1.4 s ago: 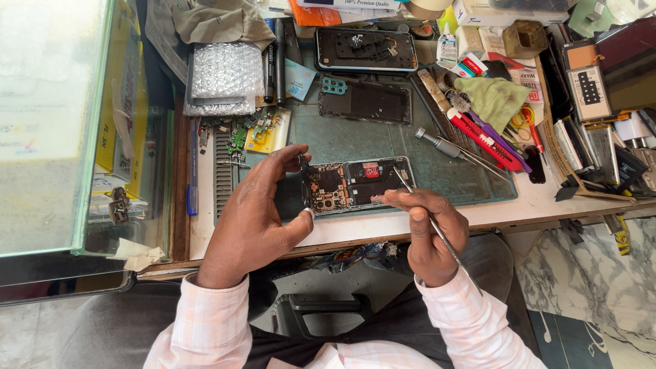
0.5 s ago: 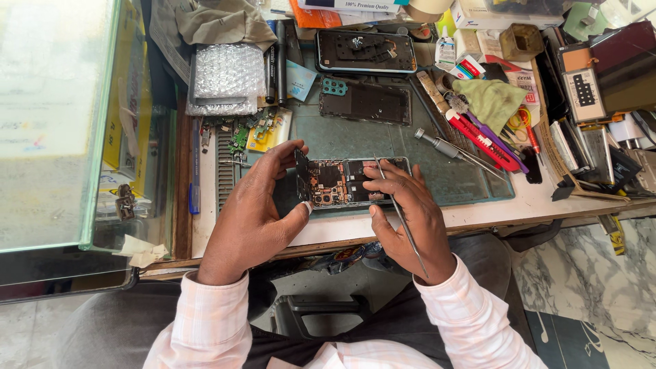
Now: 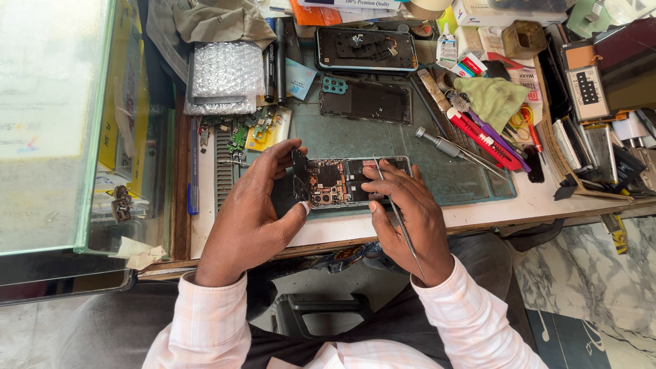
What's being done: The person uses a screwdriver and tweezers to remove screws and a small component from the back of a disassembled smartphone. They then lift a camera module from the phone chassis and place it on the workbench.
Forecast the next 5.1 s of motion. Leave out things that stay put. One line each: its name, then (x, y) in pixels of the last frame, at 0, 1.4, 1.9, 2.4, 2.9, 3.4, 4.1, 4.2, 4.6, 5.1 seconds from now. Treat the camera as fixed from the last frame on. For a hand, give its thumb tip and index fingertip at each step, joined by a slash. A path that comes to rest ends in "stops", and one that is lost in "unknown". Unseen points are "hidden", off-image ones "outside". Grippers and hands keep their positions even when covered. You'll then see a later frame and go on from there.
small black motherboard cover plate: (300, 175) (296, 174) (296, 174) (294, 172) (284, 170) (276, 164) (262, 161) (263, 162) (239, 154) (248, 153)
thin metal pry tool: (400, 220) (396, 220) (394, 220) (395, 220) (394, 221) (392, 222) stops
left hand: (302, 208)/(296, 140) (300, 206)/(294, 139) (299, 206)/(293, 141) (297, 204)/(295, 142) (290, 201)/(283, 140) (280, 196)/(268, 128) (265, 184)/(255, 124) (267, 187)/(255, 125) (213, 154)/(242, 126) (240, 160)/(247, 119)

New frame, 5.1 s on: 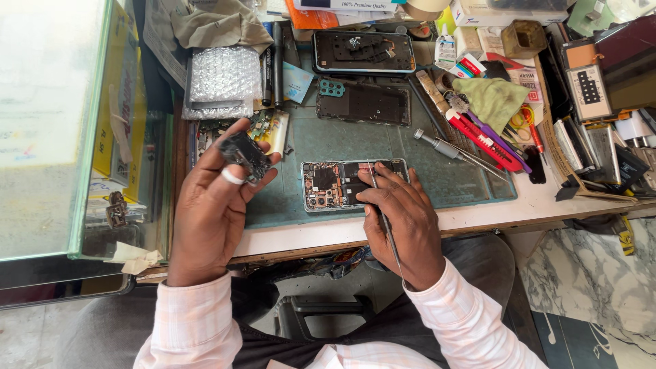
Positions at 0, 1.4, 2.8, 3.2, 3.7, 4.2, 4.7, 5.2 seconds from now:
opened smartphone chassis: (355, 186) (353, 185) (367, 174) (379, 203) (388, 215) (391, 219) (389, 220) (383, 217)
small black motherboard cover plate: (246, 156) (332, 114) stops
thin metal pry tool: (387, 225) (402, 207) (448, 172) (461, 233) (467, 248) (462, 251) (460, 248) (473, 251)
left hand: (238, 163)/(245, 121) (316, 210)/(292, 149) (317, 208)/(295, 138) (364, 224)/(367, 193) (367, 225)/(374, 197) (367, 226)/(376, 199) (370, 230)/(373, 193) (374, 233)/(371, 202)
right hand: (371, 206)/(363, 196) (369, 198)/(373, 169) (402, 163)/(425, 160) (420, 212)/(440, 213) (423, 230)/(444, 225) (421, 232)/(440, 229) (419, 228)/(434, 225) (456, 225)/(461, 206)

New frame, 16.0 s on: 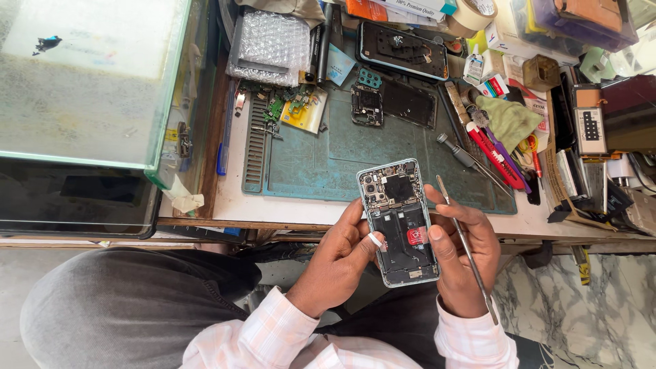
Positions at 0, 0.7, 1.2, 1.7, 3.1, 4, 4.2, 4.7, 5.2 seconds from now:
opened smartphone chassis: (399, 222) (397, 226) (400, 230) (400, 229) (415, 177) (412, 181) (412, 181) (412, 181) hidden
thin metal pry tool: (467, 249) (467, 252) (472, 258) (469, 256) (429, 208) (488, 147) (471, 147) (417, 150) hidden
left hand: (382, 236)/(385, 194) (382, 234)/(387, 192) (378, 233)/(384, 194) (375, 233)/(383, 198) (357, 215)/(364, 187) (337, 182)/(341, 155) (337, 180)/(336, 150) (327, 184)/(316, 145) (347, 213)/(342, 175)
right hand: (433, 230)/(441, 210) (430, 233)/(440, 210) (438, 238)/(445, 215) (433, 235)/(438, 212) (396, 210)/(409, 176) (453, 142)/(458, 150) (438, 151)/(454, 167) (422, 168)/(434, 165) (344, 193)/(344, 185)

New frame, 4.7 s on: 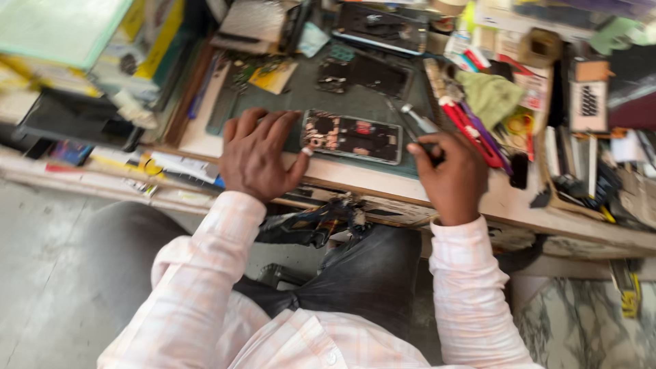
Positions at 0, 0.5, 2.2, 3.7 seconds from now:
left hand: (305, 150)/(294, 112) (313, 173)/(310, 137) unknown
right hand: (412, 148)/(426, 146) (333, 167)/(334, 160) unknown

